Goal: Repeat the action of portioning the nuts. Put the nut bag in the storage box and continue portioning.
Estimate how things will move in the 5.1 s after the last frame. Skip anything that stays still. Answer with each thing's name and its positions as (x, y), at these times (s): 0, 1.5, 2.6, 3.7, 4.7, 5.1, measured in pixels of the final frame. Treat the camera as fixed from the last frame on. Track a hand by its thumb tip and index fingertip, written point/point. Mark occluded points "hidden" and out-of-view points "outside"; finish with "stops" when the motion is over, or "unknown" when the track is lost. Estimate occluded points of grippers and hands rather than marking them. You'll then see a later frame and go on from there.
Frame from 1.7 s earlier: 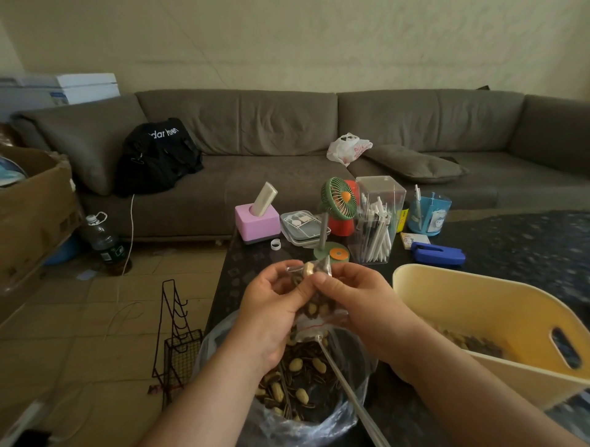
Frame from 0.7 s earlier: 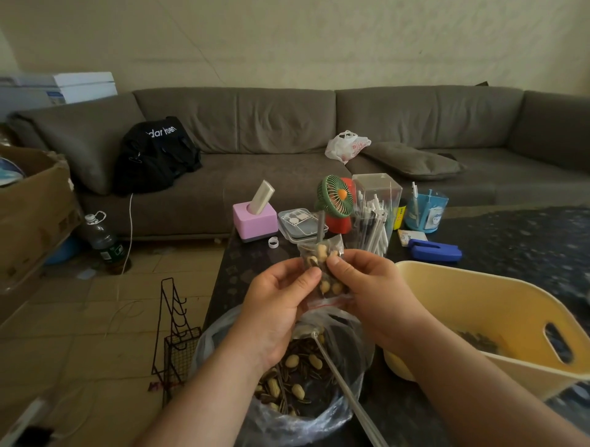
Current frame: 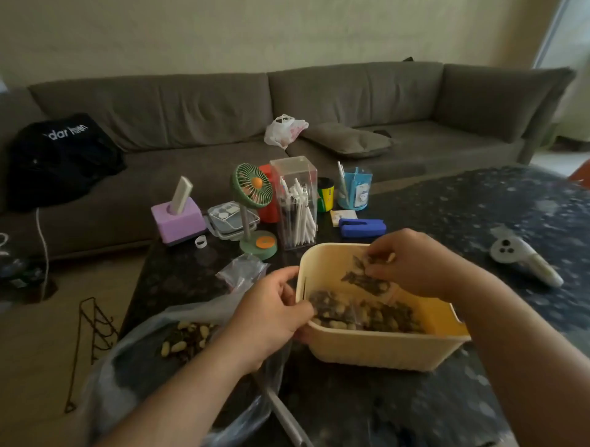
small clear zip bag of nuts: (369, 279) hidden hidden (313, 275) stops
small clear zip bag: hidden (202, 296) (257, 294) (263, 278) (187, 329) (181, 322)
yellow plastic storage box: (380, 312) (385, 302) (385, 302) (326, 276) (314, 271) (314, 271)
left hand: (310, 306)/(304, 263) (190, 309)/(193, 286) (261, 292)/(259, 311) (267, 273)/(265, 280) (196, 341)/(185, 289) (173, 315)/(166, 276)
right hand: (364, 268)/(358, 260) (288, 279)/(280, 277) (288, 313)/(297, 268) (364, 312)/(323, 300) (191, 318)/(199, 296) (202, 320)/(203, 308)

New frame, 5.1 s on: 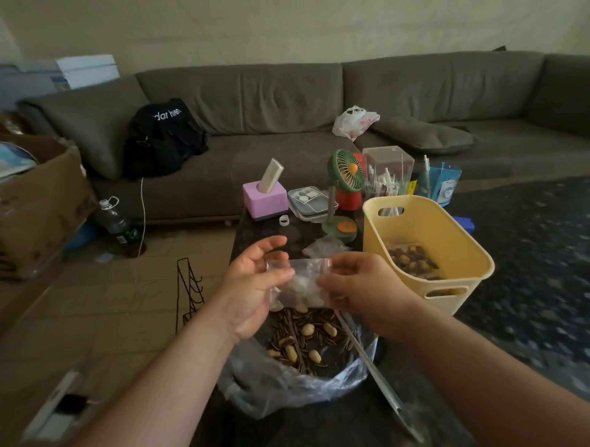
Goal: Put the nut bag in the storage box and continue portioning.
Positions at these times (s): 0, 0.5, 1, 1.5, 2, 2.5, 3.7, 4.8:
small clear zip bag: (300, 282) (325, 275) (319, 290) (320, 286) (316, 288) (301, 283) (279, 290) (286, 277)
long metal spoon: (371, 366) (371, 366) (371, 366) (371, 366) (371, 366) (371, 366) (343, 279) (371, 280)
left hand: (295, 274)/(289, 241) (335, 290)/(328, 275) (315, 282)/(321, 286) (337, 315)/(321, 280) (339, 307)/(324, 264) (323, 298)/(310, 274) (273, 297)/(279, 290) (295, 284)/(289, 278)
right hand: (317, 283)/(316, 273) (316, 273)/(326, 270) (317, 274)/(329, 275) (333, 278)/(324, 273) (329, 276)/(329, 266) (312, 294)/(318, 290) (333, 282)/(336, 293) (354, 283)/(346, 294)

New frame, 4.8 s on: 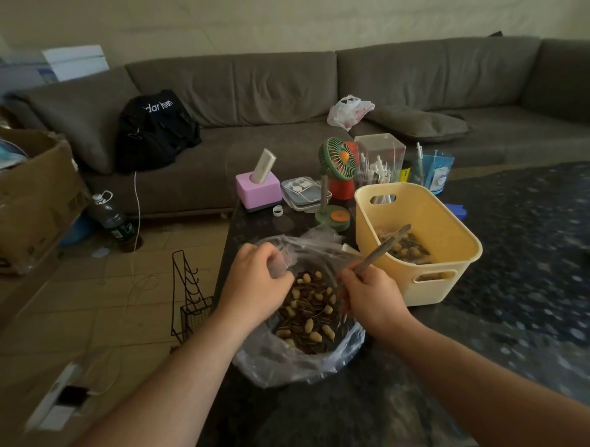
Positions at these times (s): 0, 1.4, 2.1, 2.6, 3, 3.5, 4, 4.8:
small clear zip bag: (277, 265) (291, 292) (303, 286) (305, 289) (300, 296) (312, 301) stops
long metal spoon: (361, 265) (368, 253) (364, 226) (348, 235) (353, 238) (354, 240) stops
left hand: (287, 272)/(281, 265) (315, 308)/(300, 276) (337, 305)/(310, 266) (337, 306)/(302, 270) (326, 318)/(307, 283) (336, 320)/(311, 285) (331, 304)/(304, 298) (331, 305)/(306, 281)
right hand: (345, 269)/(337, 281) (356, 252)/(350, 266) (349, 226)/(349, 244) (330, 245)/(331, 254) (338, 241)/(338, 254) (340, 244)/(340, 257) (338, 246)/(341, 266) (338, 244)/(340, 256)

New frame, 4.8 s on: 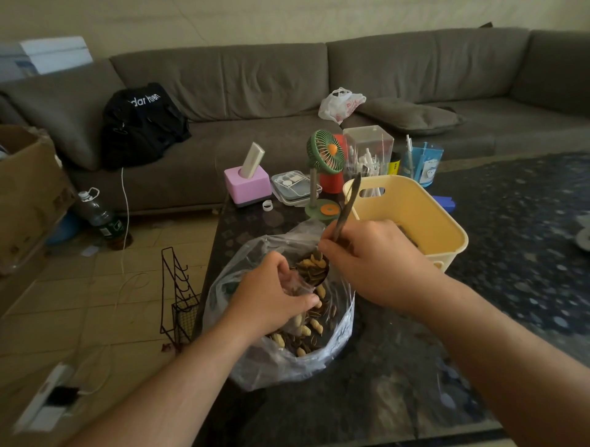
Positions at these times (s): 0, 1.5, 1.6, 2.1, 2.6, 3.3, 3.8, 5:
small clear zip bag: (297, 295) (290, 283) (290, 283) (283, 273) (261, 274) (272, 274) (268, 267) (283, 276)
long metal spoon: (336, 235) (318, 251) (318, 250) (332, 248) (331, 262) (318, 262) (342, 257) (321, 257)
left hand: (318, 299)/(293, 276) (311, 280)/(285, 262) (312, 277)/(298, 279) (304, 269)/(295, 261) (276, 262)/(268, 262) (285, 261)/(284, 263) (282, 266)/(277, 256) (296, 280)/(291, 269)
right hand: (323, 238)/(326, 250) (305, 249)/(310, 259) (306, 249)/(309, 257) (317, 238)/(309, 235) (318, 263)/(324, 276) (306, 268)/(307, 274) (328, 256)/(320, 266) (311, 253)/(305, 246)

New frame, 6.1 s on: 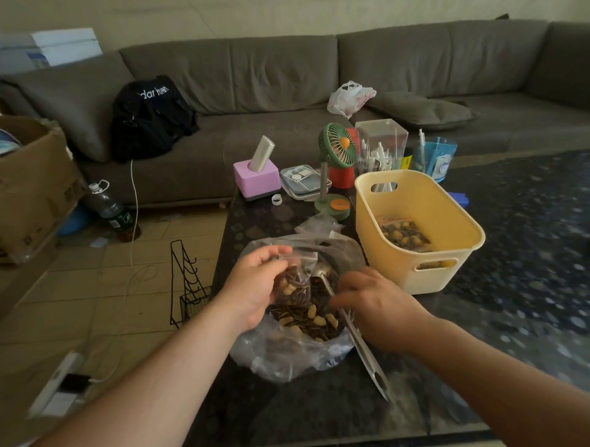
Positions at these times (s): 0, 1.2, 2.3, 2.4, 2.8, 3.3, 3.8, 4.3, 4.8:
small clear zip bag: (294, 281) (302, 261) (304, 286) (304, 291) (299, 294) (297, 290) (302, 291) (300, 268) (304, 266)
left hand: (284, 262)/(292, 253) (307, 277)/(308, 252) (300, 284)/(301, 267) (298, 283)/(298, 272) (295, 285)/(297, 271) (289, 262)/(299, 274) (293, 261)/(298, 271) (312, 279)/(309, 257) (304, 259)/(311, 257)
right hand: (346, 306)/(319, 297) (309, 256)/(304, 251) (304, 261)/(301, 264) (301, 270)/(298, 268) (303, 268)/(303, 259) (303, 262)/(308, 254) (305, 251)/(309, 249) (310, 247)/(308, 253) (311, 248)/(307, 253)

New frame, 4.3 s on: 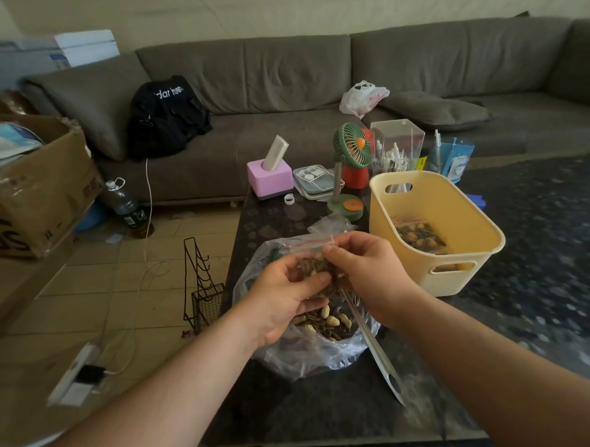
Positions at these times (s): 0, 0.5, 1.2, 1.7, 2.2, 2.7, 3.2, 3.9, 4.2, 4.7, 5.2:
left hand: (327, 279)/(323, 257) (319, 259)/(326, 257) (299, 241)/(303, 241) (295, 240)/(300, 239) (296, 239)/(301, 239) (301, 242)/(307, 241) (304, 243)/(310, 240) (311, 246)/(321, 247) (312, 241)/(319, 242) (312, 246)/(321, 245) (316, 248)/(323, 249)

